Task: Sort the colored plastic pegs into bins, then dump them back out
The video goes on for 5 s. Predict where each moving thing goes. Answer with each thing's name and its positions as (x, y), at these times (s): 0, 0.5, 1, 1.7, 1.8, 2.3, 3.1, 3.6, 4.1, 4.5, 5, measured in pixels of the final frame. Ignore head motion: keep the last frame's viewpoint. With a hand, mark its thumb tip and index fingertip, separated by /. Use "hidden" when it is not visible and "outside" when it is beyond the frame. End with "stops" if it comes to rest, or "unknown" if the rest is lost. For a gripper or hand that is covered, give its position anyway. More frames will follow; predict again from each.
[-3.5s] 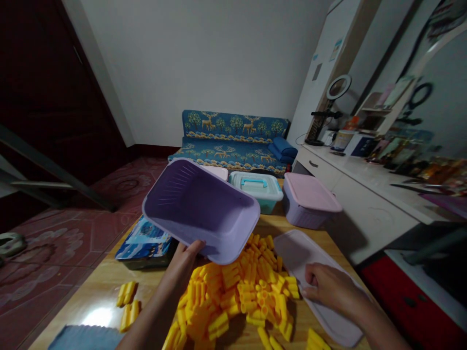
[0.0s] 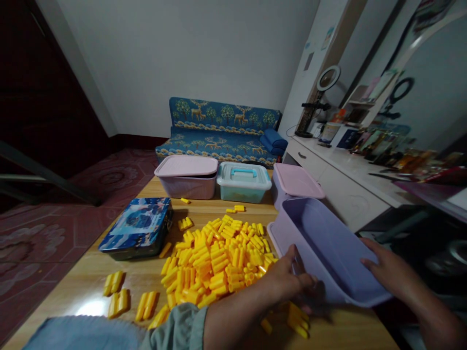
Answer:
purple plastic bin: (328, 253) (330, 253) (328, 251) (328, 249) (317, 231) stops
pale lilac bin lid: (276, 238) (298, 286) (297, 284) (294, 284) (294, 284) hidden hidden hidden hidden hidden hidden
pink plastic bin lid: (187, 166) (187, 166) (187, 166) (187, 166) (187, 166) (187, 166) (187, 166) (188, 165) (188, 165) (186, 167) (223, 158)
left hand: (318, 284)/(292, 246) (284, 238)/(283, 229) (284, 232)/(284, 229) (227, 219)/(222, 209) (220, 219)/(216, 209) (218, 219)/(217, 214) (198, 191)/(195, 184) (180, 187)/(178, 183) (176, 182)/(173, 177) (170, 178)/(171, 176) (207, 171)/(207, 171)
right hand: (363, 256)/(353, 241) (370, 261)/(360, 246) (367, 261)/(358, 248) (359, 241)/(363, 235) (356, 237)/(360, 228) (243, 195)/(243, 194) (211, 180)/(214, 177) (212, 169)/(217, 169) (215, 175)/(215, 171) (216, 172)/(217, 169) (231, 165)/(232, 169)

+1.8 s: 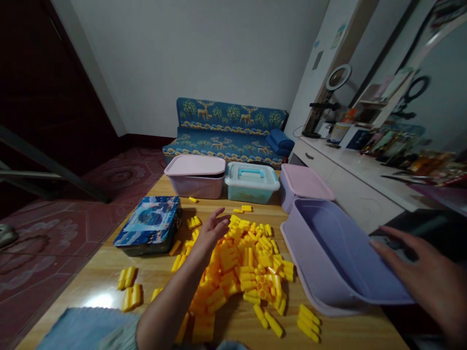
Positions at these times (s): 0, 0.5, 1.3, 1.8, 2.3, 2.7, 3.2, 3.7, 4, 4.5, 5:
lavender plastic bin: (197, 185) (197, 185) (197, 185) (197, 185) (197, 185) (197, 185) (197, 185) (197, 185) (197, 185) (197, 185) (195, 172)
pink plastic bin lid: (196, 165) (196, 165) (196, 165) (196, 165) (197, 165) (195, 167) (233, 158) (257, 167) stops
left hand: (230, 218)/(225, 209) (228, 218)/(227, 213) (208, 191)/(204, 184) (190, 186)/(188, 183) (185, 181)/(183, 177) (180, 177)/(181, 176) (216, 171)/(217, 171) (196, 186)/(197, 182) (181, 183)/(180, 177) (172, 181)/(167, 175) (171, 177)/(163, 174)
right hand: (372, 241)/(375, 231) (252, 195)/(253, 194) (220, 180)/(223, 177) (220, 169)/(225, 169) (223, 175)/(223, 171) (224, 172)/(225, 169) (240, 165)/(241, 169) (259, 172)/(261, 174) (259, 175)/(256, 178) (224, 176)/(221, 187) (210, 177)/(213, 179)

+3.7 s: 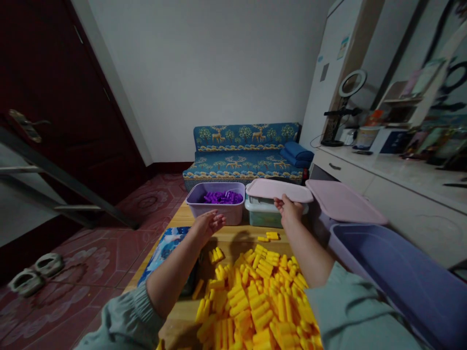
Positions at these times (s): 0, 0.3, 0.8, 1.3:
left hand: (216, 215)/(217, 210) (201, 213)/(199, 206) (192, 212)/(187, 205) (191, 207)/(184, 204)
right hand: (282, 195)/(284, 197) (283, 199)/(279, 202) (243, 202)/(242, 212) (229, 202)/(232, 204)

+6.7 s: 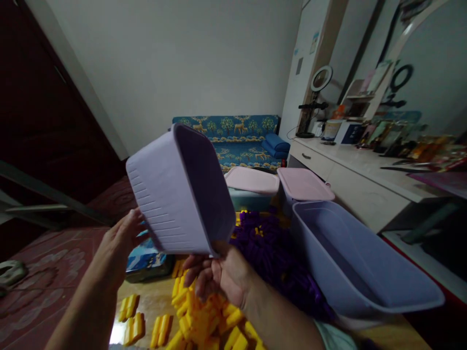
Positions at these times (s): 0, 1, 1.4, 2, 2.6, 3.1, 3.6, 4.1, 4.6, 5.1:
lavender plastic bin: (182, 192) hidden hidden (193, 195) stops
right hand: (206, 242)/(182, 271) (240, 220)/(232, 219) (249, 224)/(241, 227) (247, 225)/(242, 229) (243, 216)/(241, 218) (245, 215)/(242, 210) (241, 219)/(241, 216) (210, 200)/(205, 191) (211, 202)/(207, 203) (212, 204)/(207, 205)

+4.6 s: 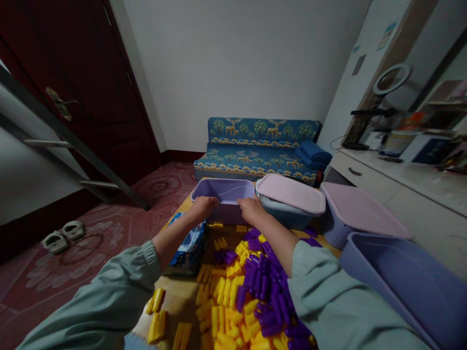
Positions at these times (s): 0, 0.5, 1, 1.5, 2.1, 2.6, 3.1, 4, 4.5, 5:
pink plastic bin lid: (290, 193) (290, 193) (292, 191) (290, 190) (289, 180) (243, 172) (217, 161) (179, 250) (210, 244) (225, 253)
left hand: (216, 204)/(218, 207) (216, 206)/(218, 209) (235, 218)/(241, 212) (283, 283)/(279, 256) (279, 280)/(278, 257) (275, 271)/(272, 249) (247, 253)/(246, 232) (148, 293)/(148, 263) (200, 297)/(188, 264) (215, 309)/(209, 281)
right hand: (244, 208)/(239, 209) (245, 211)/(238, 211) (275, 195)/(271, 187) (307, 210)/(299, 203) (313, 196)/(306, 194) (278, 193)/(268, 183) (240, 187)/(234, 181) (202, 302)/(204, 288) (254, 303)/(247, 288) (257, 307)/(249, 296)

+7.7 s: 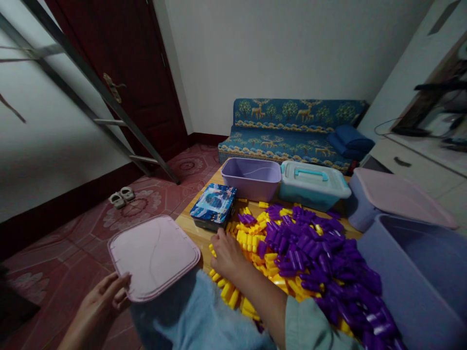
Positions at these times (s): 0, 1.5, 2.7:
pink plastic bin lid: (154, 256) (193, 243) (193, 243)
left hand: (137, 274)/(127, 273) (282, 256)/(283, 236) (288, 267)/(297, 247)
right hand: (217, 256)/(213, 245) (315, 244)/(315, 234) (316, 187)/(317, 184)

